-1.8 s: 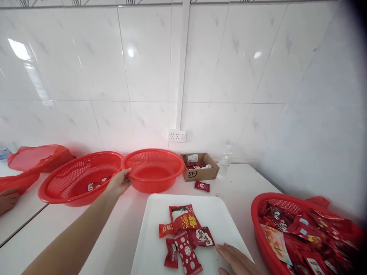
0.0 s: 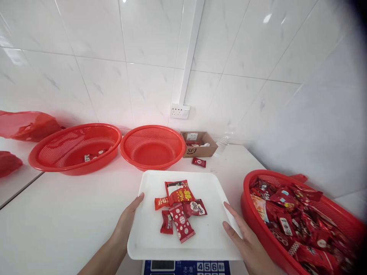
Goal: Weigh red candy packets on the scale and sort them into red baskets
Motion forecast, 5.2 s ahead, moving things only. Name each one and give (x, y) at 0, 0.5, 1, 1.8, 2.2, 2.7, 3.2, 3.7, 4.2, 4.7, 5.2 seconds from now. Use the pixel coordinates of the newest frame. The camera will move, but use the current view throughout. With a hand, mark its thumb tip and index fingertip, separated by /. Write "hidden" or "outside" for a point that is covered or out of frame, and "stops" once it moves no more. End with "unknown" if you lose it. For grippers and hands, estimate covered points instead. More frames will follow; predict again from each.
small dark red candy packet: (167, 222) (167, 222) (167, 222) (173, 216) (173, 210) hidden hidden hidden hidden hidden hidden
red polka-dot candy packet: (182, 223) (182, 223) (182, 223) (182, 223) (182, 223) (182, 223) (192, 211) (193, 189) (198, 196) (194, 191) (198, 198)
large red and yellow candy packet: (179, 192) (179, 192) (179, 192) (179, 192) (179, 192) (179, 192) (191, 194) (186, 197) (192, 211) (191, 208) (198, 213)
dark red packet with white label: (196, 208) (196, 208) (196, 208) (197, 202) (204, 201) (203, 202) (202, 210) (210, 205) (206, 208) (204, 209) (206, 211)
left hand: (149, 194)/(160, 196) (149, 194)/(157, 195) (150, 189)/(154, 186) (176, 223)/(179, 208) (172, 214)/(179, 206) (190, 207)/(190, 178) (191, 214)/(195, 197) (193, 184)/(188, 184) (200, 198)/(197, 194) (205, 200)/(199, 189) (214, 209)/(205, 180)
right hand: (225, 218)/(225, 204) (224, 217)/(222, 203) (224, 211)/(222, 196) (187, 229)/(181, 207) (197, 225)/(190, 206) (197, 225)/(192, 208) (208, 217)/(194, 207) (217, 204)/(210, 192) (208, 202)/(202, 193) (215, 204)/(204, 190) (211, 203)/(212, 203)

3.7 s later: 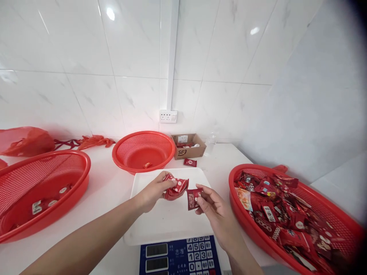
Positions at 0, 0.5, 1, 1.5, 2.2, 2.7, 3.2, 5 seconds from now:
red polka-dot candy packet: (178, 186) (182, 191) (179, 187) (183, 193) (180, 189) (152, 146) (141, 156) (141, 156)
large red and yellow candy packet: (173, 193) (176, 205) (176, 203) (183, 206) (177, 204) (158, 153) (128, 161) (128, 161)
dark red packet with white label: (194, 199) (190, 202) (188, 202) (190, 204) (189, 198) (160, 156) (127, 150) (127, 150)
left hand: (177, 181)/(174, 182) (181, 191)/(181, 189) (185, 192)/(182, 185) (191, 199)/(188, 176) (185, 183)/(191, 189) (160, 144)/(157, 141) (133, 190)/(137, 187) (113, 174)/(117, 171)
right hand: (198, 195)/(194, 187) (190, 195)/(187, 189) (194, 195)/(187, 185) (191, 195)/(194, 196) (188, 203)/(187, 183) (195, 208)/(191, 192) (208, 219)/(203, 204) unknown

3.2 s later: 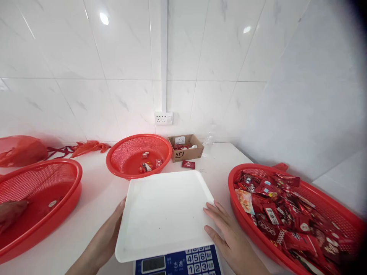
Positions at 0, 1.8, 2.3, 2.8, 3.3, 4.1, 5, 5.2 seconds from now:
white plastic tray: (167, 212) hidden (178, 182) (177, 175) (176, 174) (177, 175) (176, 170) (177, 173)
blue digital scale: (177, 262) hidden (181, 220) (181, 210) stops
left hand: (126, 200)/(132, 195) (106, 181)/(110, 179) (141, 185)/(152, 180) (145, 182)/(154, 178) (147, 185)/(155, 180) (150, 183)/(153, 178) (149, 173)/(154, 168) (152, 179)/(155, 174)

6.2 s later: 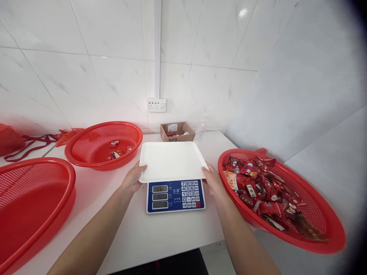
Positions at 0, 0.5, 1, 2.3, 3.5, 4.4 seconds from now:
right hand: (201, 168)/(200, 161) (201, 178)/(196, 171) (199, 193)/(195, 177) (196, 184)/(195, 179) (195, 184)/(195, 179) (195, 183)/(197, 173)

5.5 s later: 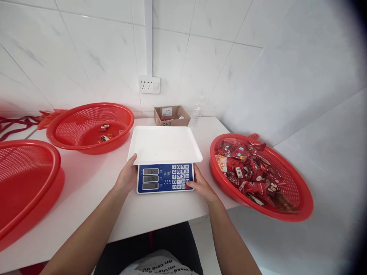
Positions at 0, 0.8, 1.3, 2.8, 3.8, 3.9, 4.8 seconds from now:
left hand: (138, 154)/(145, 149) (139, 154)/(145, 150) (139, 154)/(145, 151) (137, 154)/(144, 150) (135, 167)/(139, 159) stops
right hand: (188, 183)/(189, 161) (186, 180)/(189, 161) (186, 180)/(189, 161) (187, 180)/(188, 163) (190, 186)/(189, 182) (191, 189)/(190, 183) (188, 173)/(186, 166)

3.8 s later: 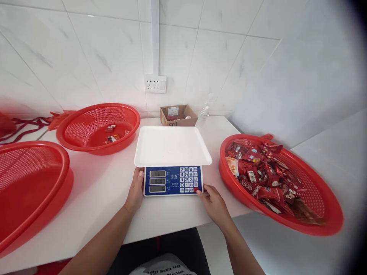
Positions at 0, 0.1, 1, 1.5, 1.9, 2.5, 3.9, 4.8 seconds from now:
left hand: (142, 170)/(145, 161) (142, 170)/(146, 161) (143, 170)/(146, 162) (142, 170)/(145, 162) (137, 168)/(144, 158) stops
right hand: (198, 190)/(197, 185) (199, 193)/(198, 186) (197, 176)/(194, 168) (201, 188)/(199, 179) (200, 186)/(196, 178) (198, 176)/(192, 170) (198, 174)/(192, 168) (195, 173)/(190, 171)

